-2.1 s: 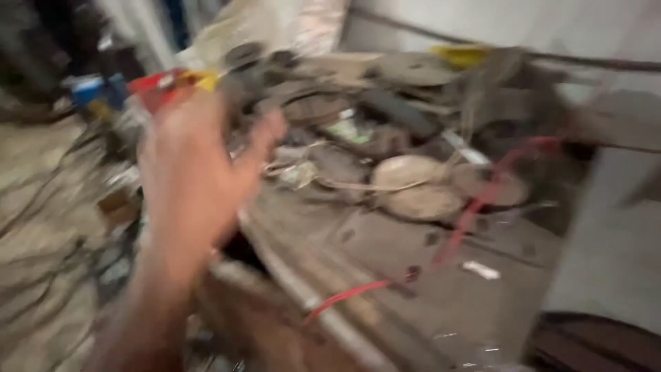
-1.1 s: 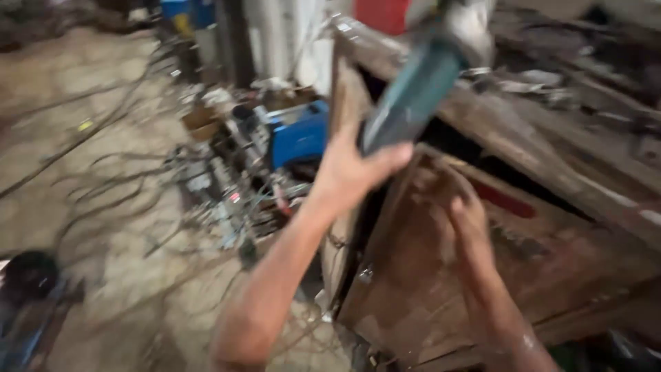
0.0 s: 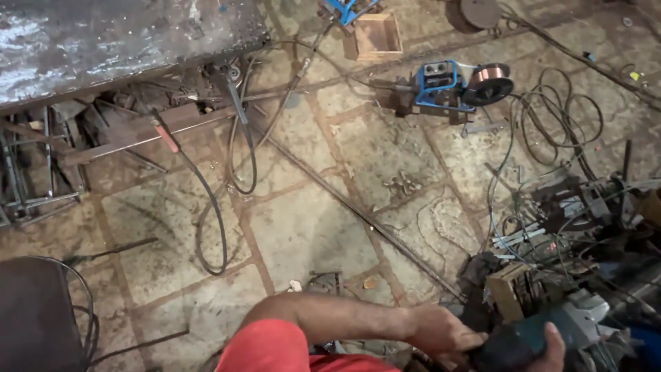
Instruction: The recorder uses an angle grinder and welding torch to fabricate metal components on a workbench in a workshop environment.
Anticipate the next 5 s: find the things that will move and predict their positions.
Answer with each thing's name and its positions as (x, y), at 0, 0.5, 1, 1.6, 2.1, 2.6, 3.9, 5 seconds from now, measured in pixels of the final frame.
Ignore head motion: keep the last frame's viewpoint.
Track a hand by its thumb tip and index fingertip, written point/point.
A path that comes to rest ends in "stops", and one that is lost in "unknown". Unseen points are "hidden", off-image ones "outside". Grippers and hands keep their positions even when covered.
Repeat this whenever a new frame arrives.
teal angle grinder: (537, 339) (562, 262) (455, 140) (460, 121) (491, 123) (525, 125) (302, 99) (198, 62)
thin dark cutting disc: hidden hidden (460, 95) (502, 68) (542, 59) (589, 49) (296, 61) (158, 27)
small metal lock nut: hidden hidden hidden hidden hidden hidden (301, 62) (169, 32)
black power cord: hidden hidden (442, 217) (415, 211) (413, 236) (449, 240) (274, 190) (250, 142)
left hand: (456, 368)/(479, 338) (376, 267)/(366, 244) (413, 179)/(412, 168) (418, 148)/(419, 144) unknown
right hand: (552, 327)/(527, 320) (596, 257)/(580, 236) (445, 145)/(438, 150) (463, 156)/(466, 150) (480, 317)/(492, 317) (560, 294)/(563, 294) (308, 108)/(301, 118) (206, 60)/(206, 73)

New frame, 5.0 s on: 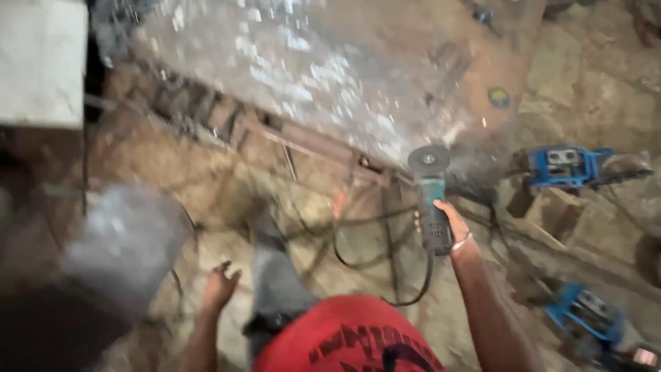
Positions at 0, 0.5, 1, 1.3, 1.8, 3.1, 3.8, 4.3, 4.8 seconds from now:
teal angle grinder: (433, 205) (326, 144) (323, 74) (321, 110) (353, 77) (343, 133) (286, 90) (254, 97) (295, 114)
thin dark cutting disc: (429, 159) (321, 85) (364, 55) (370, 90) (385, 34) (385, 106) (307, 42) (279, 61) (326, 80)
small metal lock nut: (429, 159) (321, 85) (367, 63) (374, 51) (385, 34) (385, 106) (307, 43) hidden hidden
black power cord: (415, 298) (293, 180) (300, 168) (305, 161) (313, 148) hidden hidden hidden hidden
left hand: (241, 270)/(229, 261) (312, 115)/(313, 105) (335, 76)/(350, 38) (342, 109)/(366, 80) (362, 54)/(356, 27) (280, 153)/(325, 117) (291, 72)/(302, 62) (265, 96)/(284, 80) (306, 109)/(320, 95)
right hand: (438, 204)/(426, 208) (331, 145)/(325, 151) (342, 73)/(389, 48) (345, 90)/(397, 69) (335, 108)/(341, 107) (352, 139)/(346, 142) (246, 38)/(283, 24) (247, 61)/(276, 18) (307, 63)/(324, 41)

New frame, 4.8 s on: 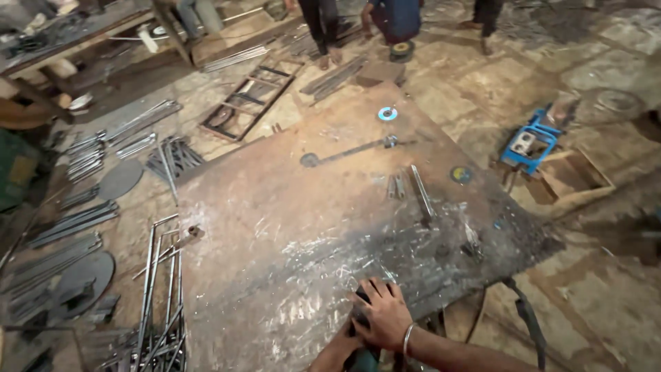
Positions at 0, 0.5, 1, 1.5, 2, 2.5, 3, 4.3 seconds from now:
teal angle grinder: (364, 346) (371, 346) (348, 343) (344, 353) (355, 329) (367, 320) (359, 315) (372, 314)
thin dark cutting disc: (367, 305) (379, 309) (362, 295) (357, 322) (371, 295) (382, 283) (372, 272) (337, 295)
black power cord: hidden hidden hidden hidden outside (378, 362) (377, 359) (377, 352)
left hand: (368, 335)/(362, 306) (383, 337)/(383, 312) (361, 327)/(355, 308) (354, 349)/(355, 318) (366, 312)/(359, 288) (381, 300)/(378, 281) (357, 287)/(359, 289) (327, 298)/(331, 298)
right hand: (354, 322)/(350, 294) (385, 328)/(370, 309) (365, 311)/(369, 272) (360, 325)/(379, 314) (373, 297)/(382, 290) (388, 283)/(392, 275) (375, 286)/(368, 278) (412, 245)/(411, 251)

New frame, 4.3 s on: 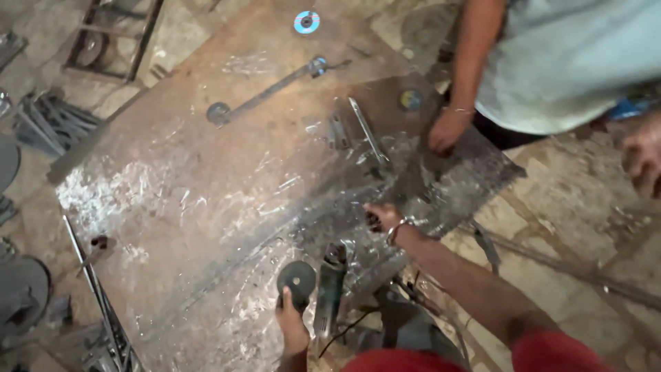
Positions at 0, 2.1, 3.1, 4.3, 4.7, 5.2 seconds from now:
thin dark cutting disc: (296, 281) (312, 281) (334, 306) (462, 318) outside hidden
brown flap disc with blue label: (306, 22) (304, 89) hidden (144, 369) (193, 349) (308, 338)
small metal lock nut: (372, 218) hidden hidden hidden hidden (360, 306)
left hand: (285, 290)/(291, 284) (309, 295)/(305, 306) (315, 315)/(325, 308) (148, 351)/(117, 320) (181, 344)/(179, 324) (298, 315)/(306, 303)
right hand: (367, 204)/(368, 210) (344, 86)/(329, 95) (375, 323)/(370, 306) (471, 320)/(474, 321) (456, 345)/(463, 343) (349, 309)/(357, 313)

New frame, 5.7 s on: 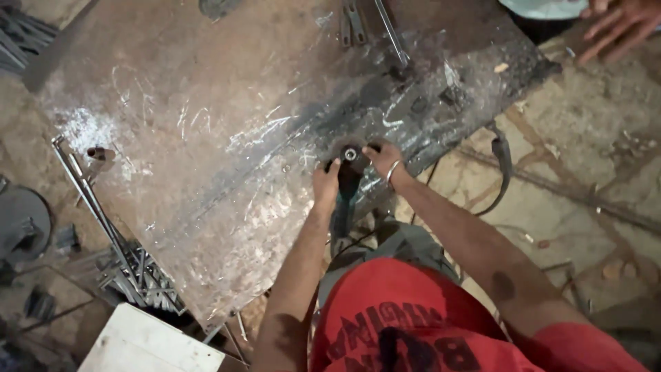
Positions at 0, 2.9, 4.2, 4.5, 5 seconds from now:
brown flap disc with blue label: (349, 155) (329, 161) (333, 157) stops
left hand: (339, 160)/(337, 159) (324, 174)/(329, 181) (329, 163)/(335, 174) stops
right hand: (363, 148)/(370, 144) (340, 174)/(331, 164) (343, 170)/(336, 163) (343, 171)/(336, 160) (338, 168)/(345, 161)

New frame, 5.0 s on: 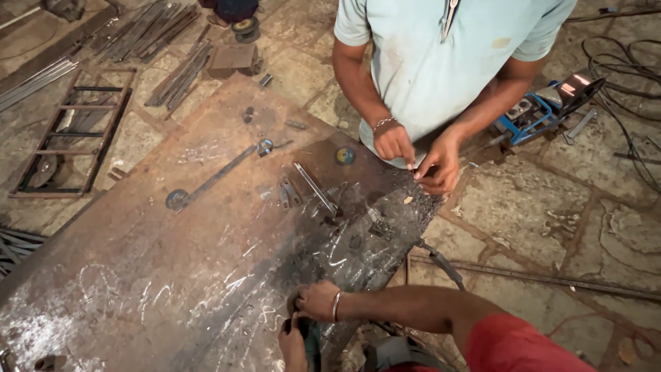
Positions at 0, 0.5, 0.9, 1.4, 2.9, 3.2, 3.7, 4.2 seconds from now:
teal angle grinder: (309, 339) (309, 338) (311, 337) (312, 339) (378, 262) (347, 274) (316, 326) (313, 328)
brown flap disc with blue label: (296, 304) (296, 303) (298, 300) (298, 302) (378, 206) (332, 225) (281, 274) (317, 301)
small metal lock nut: hidden hidden hidden hidden (378, 206) (332, 225) (282, 274) hidden
black power cord: hidden hidden hidden hidden (372, 331) (354, 353) outside hidden
left hand: (295, 313)/(302, 316) (294, 313)/(301, 314) (296, 312)/(301, 315) (295, 312)/(300, 319) (370, 298)/(351, 267) (362, 315)/(335, 286) (293, 306)/(277, 278) (314, 328)/(277, 294)
right hand: (299, 317)/(306, 307) (296, 317)/(309, 307) (306, 305)/(304, 301) (307, 313)/(306, 307) (374, 234)/(370, 247) (338, 259)/(336, 269) (300, 304)/(286, 298) (327, 315)/(300, 291)

